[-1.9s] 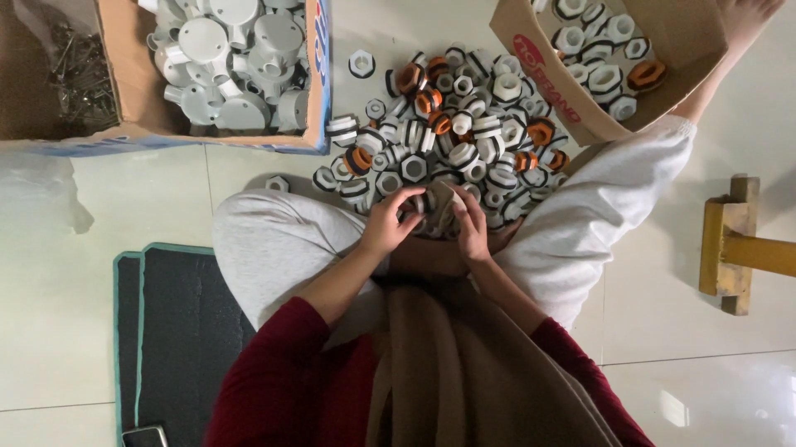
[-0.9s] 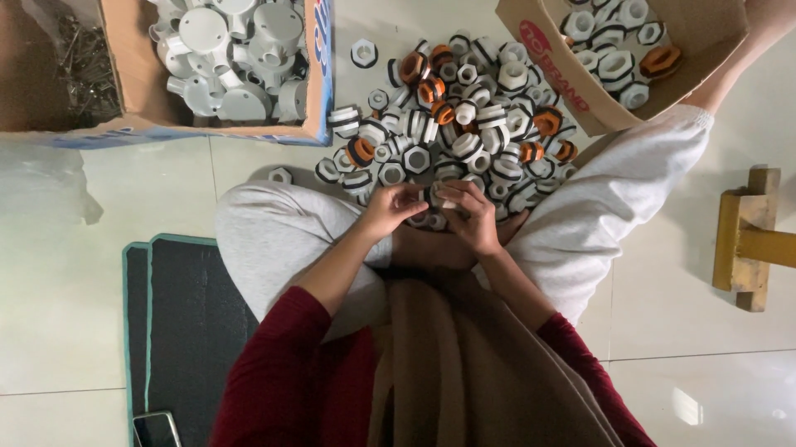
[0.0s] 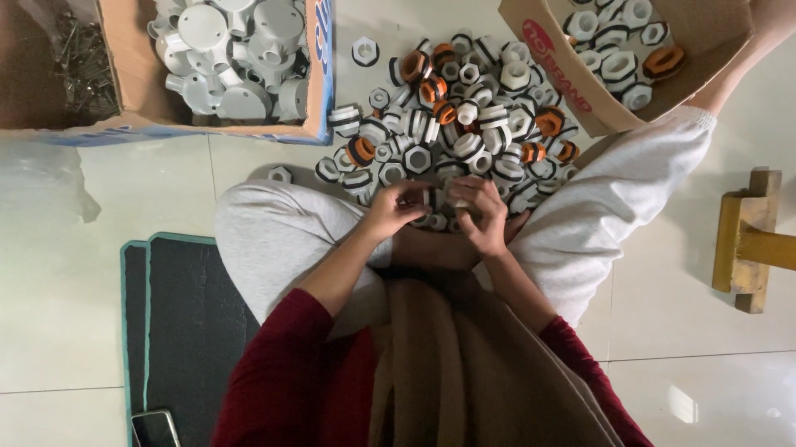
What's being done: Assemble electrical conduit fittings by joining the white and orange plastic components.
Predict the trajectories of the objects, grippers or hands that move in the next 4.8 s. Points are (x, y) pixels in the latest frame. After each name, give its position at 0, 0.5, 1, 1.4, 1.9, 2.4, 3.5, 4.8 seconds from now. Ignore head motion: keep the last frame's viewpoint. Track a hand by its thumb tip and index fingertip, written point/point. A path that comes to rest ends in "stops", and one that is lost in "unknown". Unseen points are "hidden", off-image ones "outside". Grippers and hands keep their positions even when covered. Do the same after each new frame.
beige cloth rag: (460, 204) (455, 206) (458, 207) (456, 208) (458, 205) (465, 197) (453, 188) (450, 188)
small white fitting with black gasket: (433, 197) (430, 199) (434, 199) (426, 188) (429, 190) (420, 186) (426, 193) (424, 195)
left hand: (432, 209)/(427, 185) (433, 211)/(431, 188) (430, 210)/(429, 182) (425, 198)/(423, 170) (422, 192)/(426, 179) (425, 199)/(417, 165) (419, 190)/(428, 172) (427, 209)/(421, 188)
right hand: (458, 202)/(449, 190) (448, 209)/(438, 201) (460, 194)/(450, 183) (444, 207)/(446, 189) (444, 202)/(449, 187) (457, 197)/(458, 182) (450, 196)/(446, 192) (449, 209)/(435, 197)

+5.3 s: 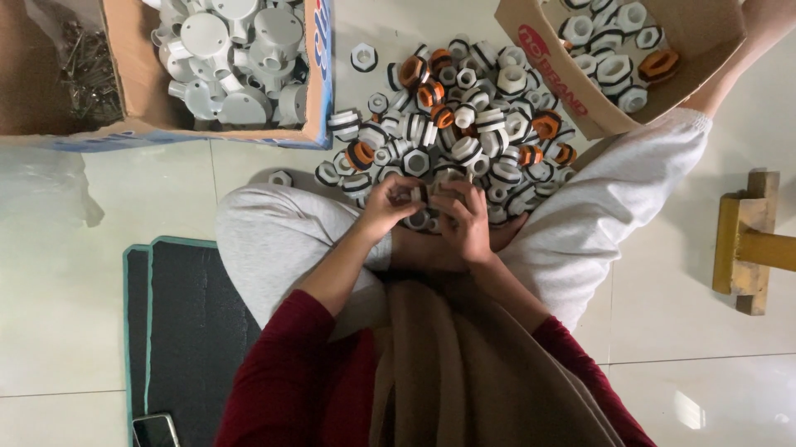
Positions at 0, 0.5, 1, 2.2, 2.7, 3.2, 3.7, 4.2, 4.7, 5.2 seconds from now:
beige cloth rag: (448, 190) (448, 196) (448, 198) (448, 206) (454, 206) (450, 206) (448, 209) (443, 213) (445, 214) (455, 209)
left hand: (426, 208)/(418, 183) (421, 208)/(418, 186) (416, 193)/(410, 185) (414, 186)/(415, 172) (419, 203)/(421, 184) (423, 206)/(423, 182) (406, 189)/(409, 199) (425, 199)/(419, 167) (418, 212)/(429, 176) (432, 214)/(429, 193)
right hand: (447, 207)/(433, 200) (449, 207)/(434, 202) (438, 214)/(425, 211) (438, 205)/(435, 191) (447, 200)/(444, 184) (442, 207)/(442, 191) (438, 213)/(425, 207) (450, 197)/(448, 196) (446, 202)/(450, 193) (444, 204)/(454, 191)

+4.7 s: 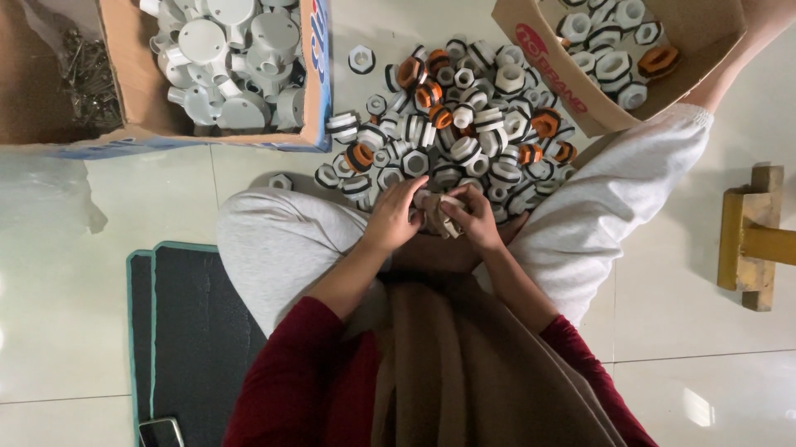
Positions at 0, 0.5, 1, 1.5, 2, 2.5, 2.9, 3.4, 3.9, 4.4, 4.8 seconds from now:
beige cloth rag: (444, 215) (454, 210) (454, 210) (505, 178) (627, 118) (529, 149) (467, 195) (442, 209) (454, 200) (454, 210) (457, 208)
small white fitting with black gasket: (423, 200) (428, 206) (431, 203) (478, 165) (633, 75) hidden hidden hidden hidden hidden hidden
white hex fitting with black gasket: hidden hidden hidden hidden hidden hidden hidden hidden (414, 191) (428, 189) (433, 200)
left hand: (417, 213)/(428, 177) (431, 215)/(428, 194) (426, 200)/(428, 187) (475, 167)/(482, 153) (643, 73)/(623, 46) (512, 178)/(513, 138) (416, 227)/(415, 196) (404, 213)/(417, 176) (420, 209)/(411, 175) (423, 202)/(430, 170) (437, 211)/(439, 182)
right hand: (445, 202)/(449, 194) (443, 204)/(453, 192) (449, 204)/(458, 193) (520, 178)/(525, 153) (640, 121)/(654, 106) (531, 164)/(545, 121) (478, 224)/(480, 191) (445, 196)/(441, 181) (464, 190)/(461, 172) (449, 197)/(447, 188) (447, 211)/(454, 195)

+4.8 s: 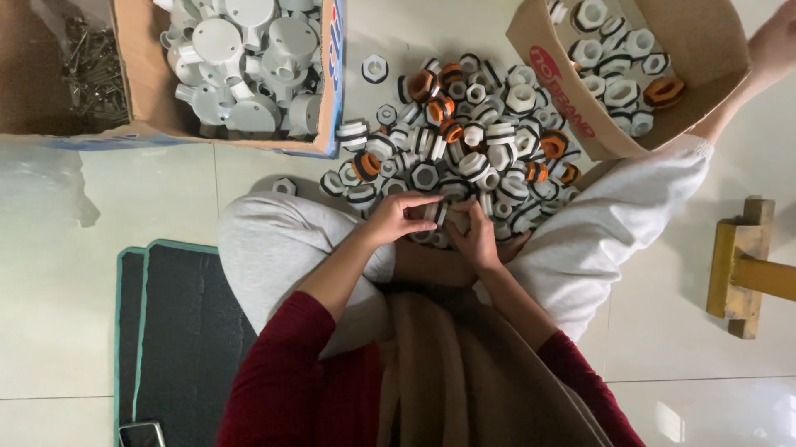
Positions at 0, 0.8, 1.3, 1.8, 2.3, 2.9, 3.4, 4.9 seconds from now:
white hex fitting with black gasket: (437, 211) (433, 219) (418, 196) (432, 213) (419, 208) (431, 210) (437, 212) (429, 194)
left hand: (440, 223)/(443, 194) (437, 235)/(443, 208) (415, 210)/(419, 168) (432, 228)/(436, 201) (418, 187)/(422, 207) (440, 218)/(437, 205) (446, 228)/(440, 216) (430, 203)/(425, 190)
right hand: (448, 223)/(456, 207) (445, 225)/(451, 213) (457, 219)/(460, 207) (446, 224)/(452, 208) (465, 239)/(464, 205) (444, 218)/(441, 199) (447, 216)/(449, 205) (444, 219)/(438, 212)

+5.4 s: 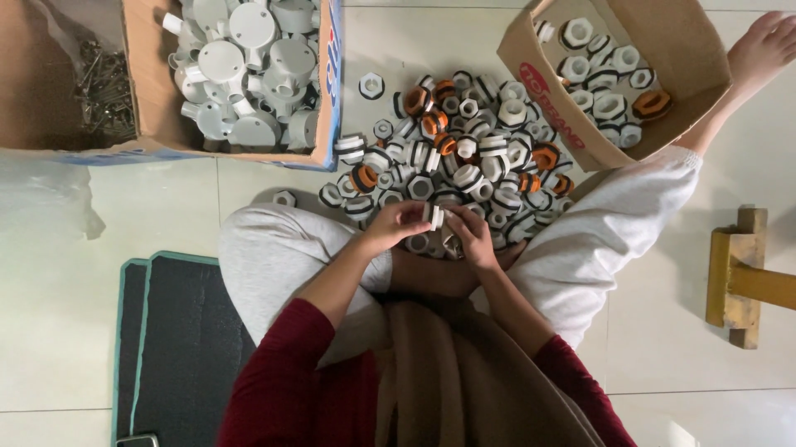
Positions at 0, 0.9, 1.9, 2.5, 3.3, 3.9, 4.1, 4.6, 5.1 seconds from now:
beige cloth rag: (455, 236) (451, 220) (455, 221) (450, 226) (451, 225) (450, 221) (449, 223) (454, 226) (447, 230)
white hex fitting with black gasket: (433, 216) (424, 215) (427, 219) (424, 209) (433, 233) (430, 226) (421, 214) (431, 217) (425, 202)
left hand: (435, 228)/(433, 208) (431, 228)/(430, 209) (427, 229)/(433, 205) (423, 223)/(421, 200) (441, 238)/(436, 241) (435, 240)/(431, 211) (429, 223)/(423, 204) (432, 231)/(434, 203) (423, 213)/(424, 190)
right hand: (448, 213)/(442, 207) (449, 220)/(442, 209) (452, 222)/(446, 209) (445, 232)/(437, 221) (450, 223)/(449, 209) (453, 224)/(443, 213) (447, 232)/(434, 223) (450, 222)/(450, 206) (435, 235)/(434, 219)

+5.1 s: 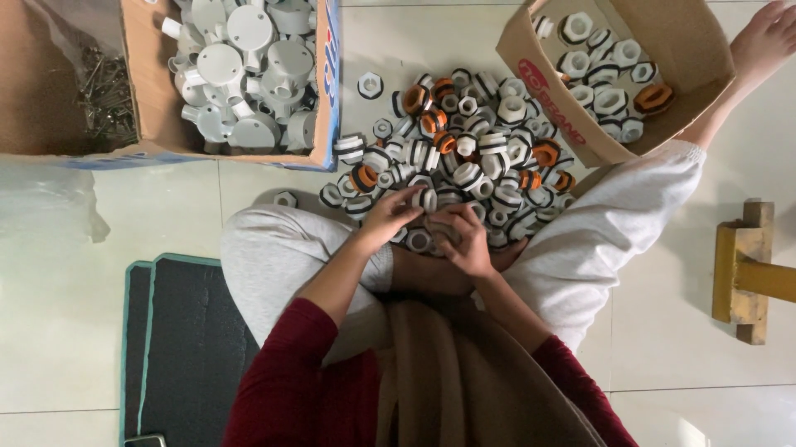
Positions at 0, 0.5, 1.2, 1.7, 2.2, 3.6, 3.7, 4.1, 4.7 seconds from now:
beige cloth rag: (446, 227) (450, 227) (464, 226) (482, 230) (633, 143) (441, 229) (440, 230) (444, 227) (455, 218)
white hex fitting with black gasket: (424, 200) (429, 223) (425, 209) (490, 194) (666, 113) hidden hidden hidden hidden
white hex fitting with black gasket: (394, 198) (394, 198) (394, 198) (394, 198) (394, 198) (394, 198) (396, 199) (419, 204) (424, 210)
left hand: (422, 211)/(423, 188) (425, 213)/(426, 218) (425, 223)/(425, 192) (489, 207)/(488, 166) (649, 168)/(663, 114) (390, 206)/(393, 192) (389, 201)/(390, 191) (415, 221)/(414, 189) (426, 224)/(428, 184)
right hand: (435, 233)/(433, 216) (442, 231)/(447, 218) (476, 207)/(474, 195) (484, 202)/(489, 179) (672, 116)/(665, 115) (455, 211)/(450, 199) (453, 212)/(447, 201) (458, 219)/(448, 200) (460, 221)/(465, 191)

